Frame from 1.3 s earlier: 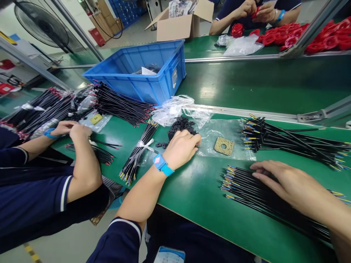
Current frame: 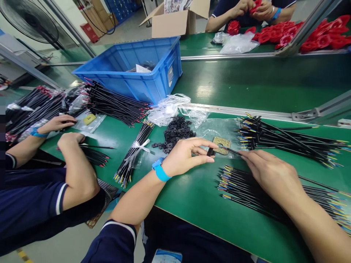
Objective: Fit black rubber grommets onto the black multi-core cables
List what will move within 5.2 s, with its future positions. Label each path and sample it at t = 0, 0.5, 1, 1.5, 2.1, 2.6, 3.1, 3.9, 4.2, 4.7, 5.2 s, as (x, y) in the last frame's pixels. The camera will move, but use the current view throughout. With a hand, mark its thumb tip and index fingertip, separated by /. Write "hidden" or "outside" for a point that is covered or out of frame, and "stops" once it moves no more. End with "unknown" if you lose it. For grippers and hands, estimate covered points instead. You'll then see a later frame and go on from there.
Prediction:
black multi-core cable: (283, 171) (286, 191) (290, 194) (287, 202) (286, 207) (286, 205) (293, 190) (328, 151) (307, 134) hidden hidden
black rubber grommet: (211, 152) (218, 153) (218, 156) (233, 180) (233, 188) (234, 188) (249, 167) (291, 144) (269, 124) hidden hidden
left hand: (214, 161)/(218, 149) (221, 158)/(219, 149) (228, 167)/(222, 153) (240, 198)/(234, 175) (246, 210)/(240, 188) (239, 207)/(243, 183) (212, 160)/(207, 149) (199, 157)/(193, 150) (193, 163)/(192, 161) (200, 170)/(200, 174) (194, 167)/(204, 169)
right hand: (246, 159)/(239, 153) (254, 174)/(251, 161) (260, 182)/(243, 168) (244, 183)/(242, 180) (241, 188)/(236, 191) (242, 188)/(236, 190) (257, 176)/(250, 170) (299, 154)/(292, 140) (278, 126)/(274, 121) (247, 175)/(244, 171) (252, 174)/(249, 174)

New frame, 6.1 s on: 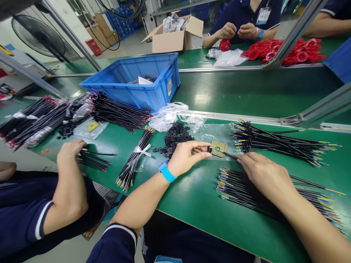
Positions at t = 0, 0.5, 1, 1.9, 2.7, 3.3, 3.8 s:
black multi-core cable: (277, 172) (272, 180) (278, 186) (271, 202) (280, 194) (268, 198) (301, 153)
black rubber grommet: (210, 150) (214, 152) (217, 158) (227, 185) (234, 177) (229, 185) (267, 144)
left hand: (212, 156)/(211, 146) (216, 153)/(218, 151) (225, 166)/(221, 156) (229, 194)/(233, 180) (214, 170)/(212, 149) (228, 189)/(233, 183) (189, 152)/(188, 148)
right hand: (241, 159)/(238, 157) (243, 170)/(237, 163) (246, 173)/(238, 163) (233, 186)/(234, 197) (241, 182)/(236, 178) (233, 186)/(234, 194) (273, 152)/(265, 143)

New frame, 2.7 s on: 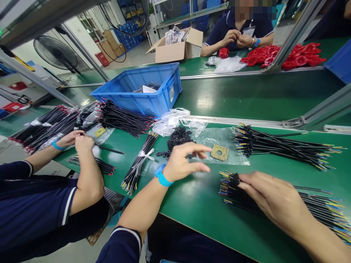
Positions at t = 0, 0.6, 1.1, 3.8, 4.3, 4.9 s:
black multi-core cable: (280, 196) (268, 200) (301, 155) hidden hidden hidden
black rubber grommet: (235, 180) (231, 187) (267, 147) hidden hidden hidden
black multi-core cable: hidden hidden hidden (267, 175) (271, 181) (276, 191)
black rubber grommet: hidden hidden hidden (202, 142) (208, 148) (216, 157)
left hand: (213, 173)/(213, 152) (230, 192)/(235, 186) (191, 155)/(190, 151) (209, 149)/(203, 140) (214, 153)/(210, 144) (218, 158)/(219, 154)
right hand: (242, 184)/(237, 180) (234, 188)/(235, 197) (273, 155)/(266, 146) (239, 163)/(235, 161) unknown

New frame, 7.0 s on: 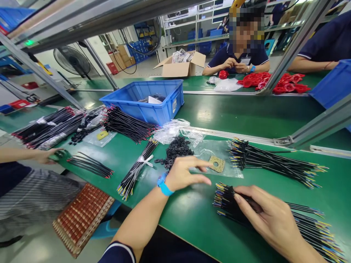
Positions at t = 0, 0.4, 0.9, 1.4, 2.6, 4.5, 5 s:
black multi-core cable: (266, 207) (267, 208) (293, 171) hidden hidden hidden hidden
black rubber grommet: (229, 192) (234, 193) (264, 160) hidden hidden hidden hidden
black rubber grommet: hidden hidden hidden hidden hidden (212, 170) (216, 178)
left hand: (212, 182)/(211, 165) (186, 153)/(185, 151) (191, 159)/(193, 154) (187, 156)/(190, 154) (197, 182)/(201, 185) (215, 174)/(215, 172) (217, 179)/(218, 174)
right hand: (239, 196)/(234, 194) (241, 196)/(238, 194) (270, 168)/(264, 161) (253, 168)/(250, 163) (234, 176)/(230, 174) unknown

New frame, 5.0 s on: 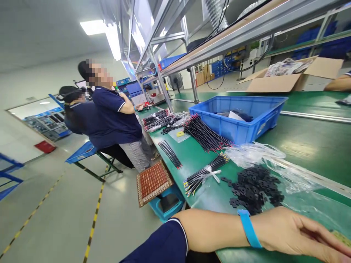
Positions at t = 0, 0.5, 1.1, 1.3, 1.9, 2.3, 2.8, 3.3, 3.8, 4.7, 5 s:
black rubber grommet: hidden hidden hidden hidden hidden hidden hidden hidden hidden (325, 241) (343, 252)
left hand: outside outside outside outside (316, 212)/(309, 192) (290, 189)/(290, 178) (274, 190)/(273, 188) (276, 199)/(277, 202) (277, 202)/(279, 201) outside/(328, 239) outside/(345, 247)

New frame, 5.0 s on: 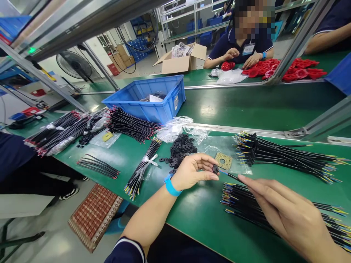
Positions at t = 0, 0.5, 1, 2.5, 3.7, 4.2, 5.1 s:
black multi-core cable: (280, 200) (283, 210) (285, 213) (279, 215) (284, 209) (303, 181) hidden
black rubber grommet: (216, 169) (216, 169) (216, 170) (230, 196) (237, 190) (263, 162) hidden
left hand: (222, 182)/(217, 165) (225, 182)/(220, 167) (223, 182)/(220, 167) (238, 210)/(236, 192) (226, 200)/(224, 162) (188, 157)/(185, 153) (205, 175)/(206, 174)
right hand: (255, 189)/(241, 178) (262, 200)/(240, 187) (264, 204)/(243, 190) (240, 199)/(234, 200) (245, 194)/(240, 195) (269, 169)/(266, 164) (261, 169)/(257, 165)

